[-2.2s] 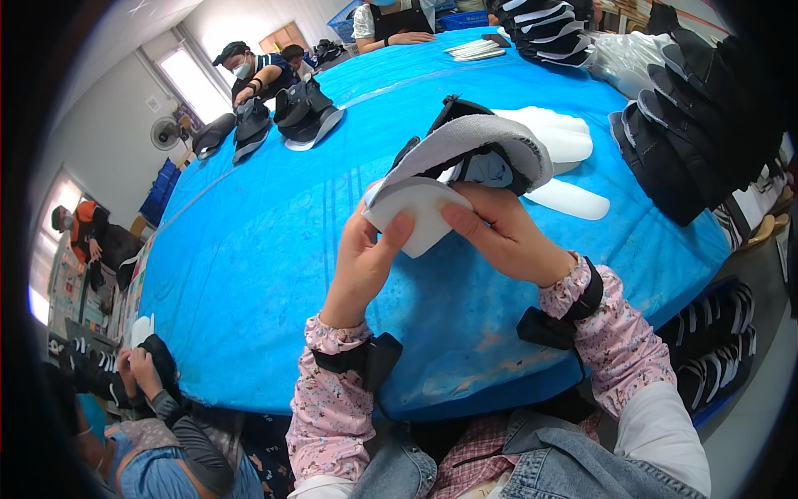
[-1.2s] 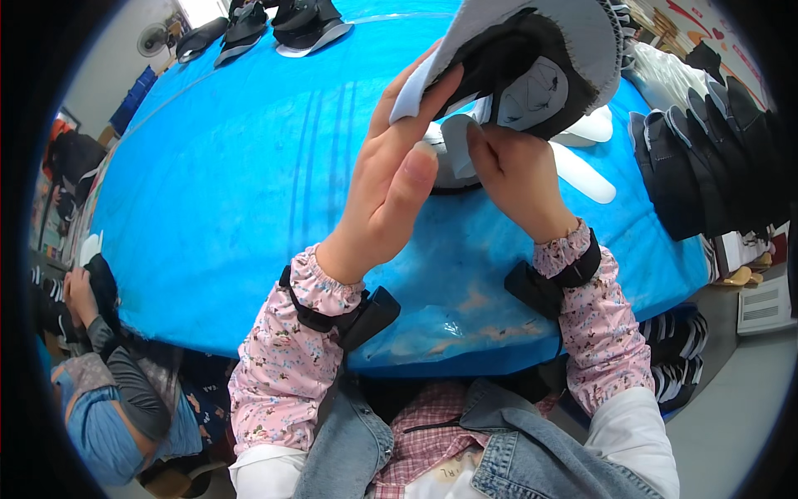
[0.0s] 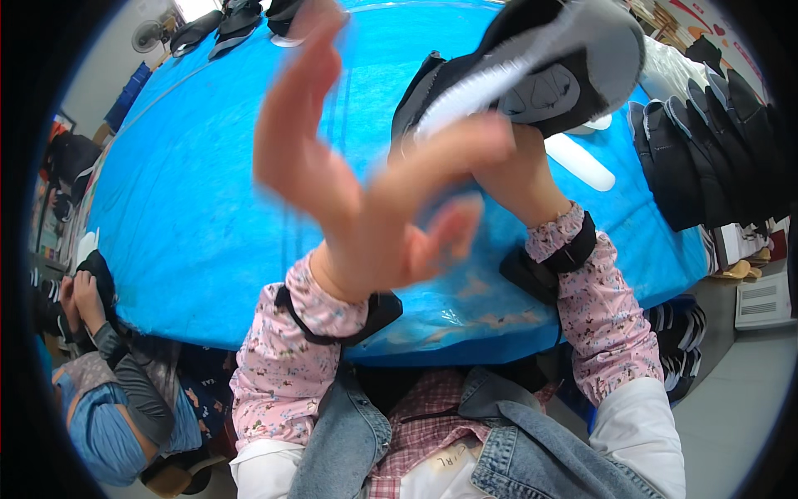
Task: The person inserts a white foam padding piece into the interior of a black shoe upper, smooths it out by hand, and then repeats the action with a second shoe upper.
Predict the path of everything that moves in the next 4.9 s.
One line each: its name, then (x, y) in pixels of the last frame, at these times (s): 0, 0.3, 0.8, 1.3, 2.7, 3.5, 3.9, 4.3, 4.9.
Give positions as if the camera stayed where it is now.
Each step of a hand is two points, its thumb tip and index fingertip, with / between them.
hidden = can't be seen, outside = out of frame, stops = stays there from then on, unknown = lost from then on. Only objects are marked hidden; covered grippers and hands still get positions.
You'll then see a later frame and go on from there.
black shoe upper with grey lining: (524, 77) (533, 85) (518, 93) (512, 98) (333, 104) (329, 103) (326, 94) (409, 31) (495, 158)
white foam padding piece: (462, 143) (464, 149) (468, 159) (485, 159) (418, 143) (399, 153) (425, 141) (469, 117) hidden
left hand: (490, 225)/(472, 82) (463, 175)/(481, 144) (467, 152)/(467, 119) (476, 156)/(471, 122) (395, 149)/(388, 117) (381, 148)/(361, 123) (414, 148)/(407, 143) (437, 141)/(440, 134) (492, 83)/(469, 92)
right hand: (461, 126)/(475, 140) (462, 136)/(470, 140) (480, 137)/(482, 123) (515, 132)/(525, 136) (451, 134)/(450, 133) (437, 138)/(434, 143) (448, 131)/(448, 128) (477, 91)/(494, 98) outside/(532, 70)

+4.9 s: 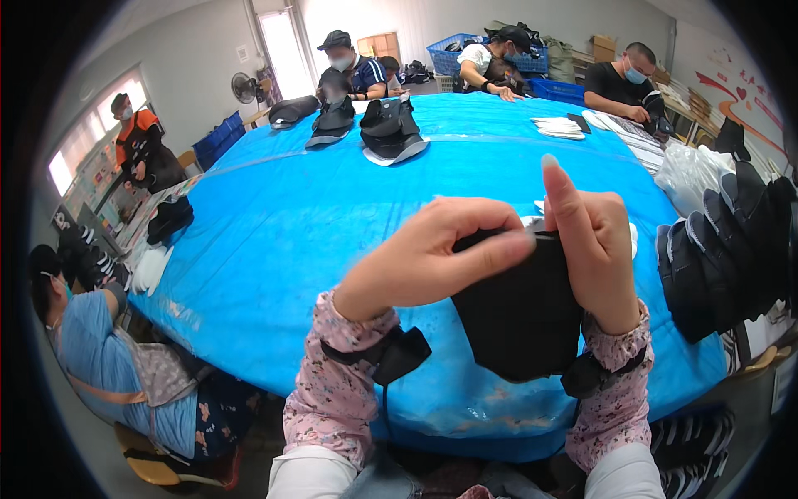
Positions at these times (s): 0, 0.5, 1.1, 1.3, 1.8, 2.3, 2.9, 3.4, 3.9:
black shoe upper with grey lining: (517, 299) (505, 320) (493, 332) (499, 317) (491, 328) (508, 286) (504, 283) (509, 273) (510, 278)
left hand: (520, 250)/(507, 253) (489, 200)/(487, 269) (444, 186)/(469, 271) (438, 176)/(452, 263) (440, 180)/(457, 269) (511, 194)/(485, 238) (523, 198)/(492, 230) (511, 190)/(494, 229) (505, 188)/(489, 235)
right hand: (539, 185)/(551, 235) (571, 195)/(538, 271) (563, 204)/(527, 284) (582, 173)/(534, 255) (572, 177)/(540, 278) (540, 171)/(543, 223) (516, 185)/(525, 225) (530, 173)/(536, 218) (543, 167)/(543, 223)

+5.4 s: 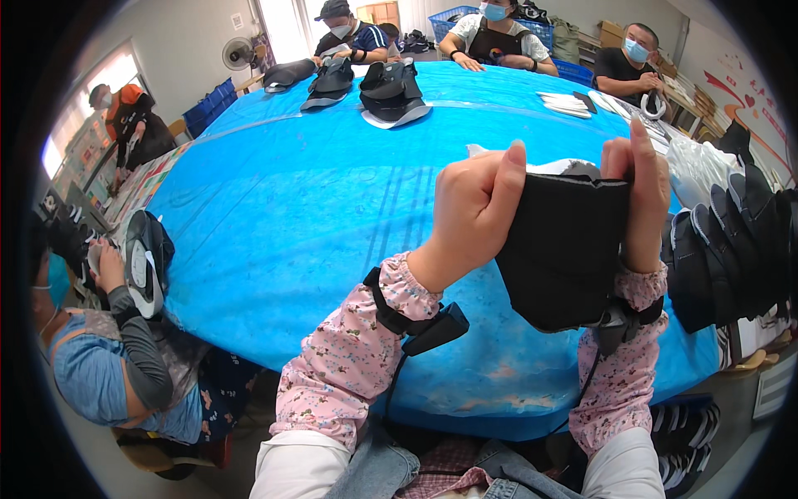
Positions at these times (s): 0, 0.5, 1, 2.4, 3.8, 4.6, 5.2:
black shoe upper with grey lining: (561, 247) (539, 262) (534, 254) (506, 274) (520, 245) (517, 261) (510, 295)
left hand: (519, 150)/(499, 198) (496, 121)/(494, 207) (524, 146)/(508, 205) (543, 157)/(521, 206) (496, 120)/(500, 184) (517, 134)/(504, 191) (558, 173)/(531, 212)
right hand: (646, 122)/(625, 185) (609, 128)/(587, 191) (592, 126)/(583, 194) (544, 166)/(546, 213) (567, 143)/(572, 196) (554, 151)/(559, 199) (542, 215)/(547, 241)

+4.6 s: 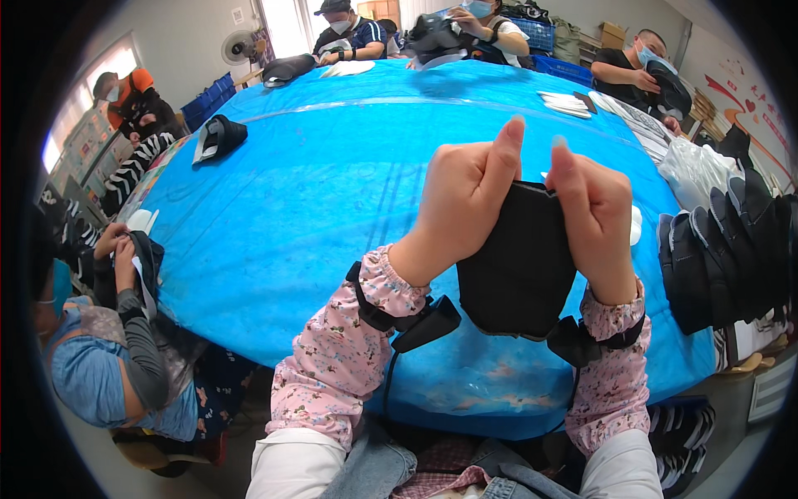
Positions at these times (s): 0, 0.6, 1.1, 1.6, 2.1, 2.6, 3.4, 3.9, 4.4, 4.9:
black shoe upper with grey lining: (519, 259) (512, 293) (753, 225) hidden hidden hidden hidden hidden hidden hidden
white foam padding piece: hidden hidden hidden hidden hidden hidden (591, 257) (551, 260) (481, 225) (488, 220)
left hand: (521, 132)/(506, 189) (562, 172)/(533, 210) (539, 163)/(522, 187) (545, 192)/(527, 204) (546, 204)/(523, 214) (539, 210)/(526, 218) (473, 240)/(465, 240) (472, 224)/(470, 230) (447, 197)/(458, 200) (429, 190)/(447, 199)
right hand: (558, 150)/(561, 198) (545, 214)/(549, 240) unknown

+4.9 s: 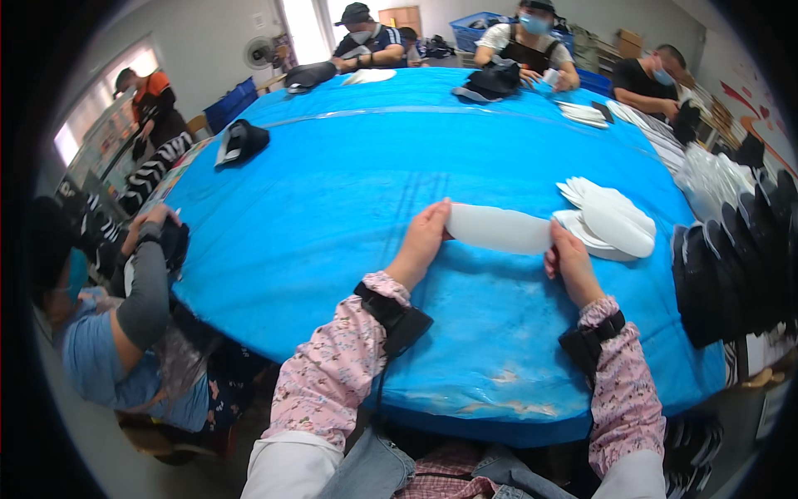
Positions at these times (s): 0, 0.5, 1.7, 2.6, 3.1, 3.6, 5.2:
white foam padding piece: (500, 230) (491, 234) (479, 238) stops
left hand: (443, 199)/(460, 208) (438, 192)/(466, 214) (441, 197)/(457, 216) (446, 199)/(458, 217) (428, 184)/(444, 200) (419, 185)/(439, 180) (453, 213)/(451, 196)
right hand: (552, 222)/(543, 244) (546, 227)/(539, 248) (529, 244)/(526, 258) stops

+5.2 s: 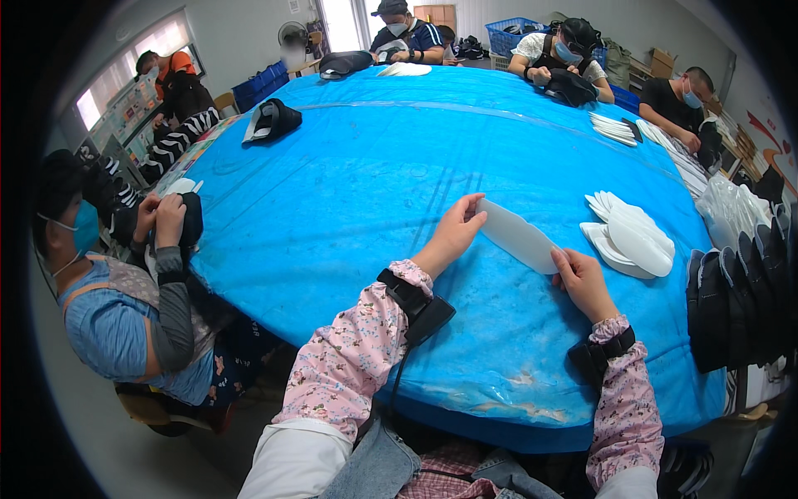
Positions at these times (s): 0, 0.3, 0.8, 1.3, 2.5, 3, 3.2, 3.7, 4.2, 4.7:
white foam padding piece: (517, 236) (518, 236) (518, 236) (519, 236) (544, 232) (584, 229) (600, 240) stops
black shoe upper with grey lining: hidden hidden hidden (251, 199) (398, 222) (500, 186) (513, 174) (495, 162) (533, 169) (522, 162)
right hand: (555, 253)/(552, 267) (555, 253)/(549, 261) (555, 252)/(549, 260) (555, 252)/(550, 261) (568, 235)/(556, 245) (563, 239)/(579, 203) (556, 244)/(570, 206) (564, 246)/(554, 212) (555, 247)/(576, 205) (568, 234)/(568, 217)

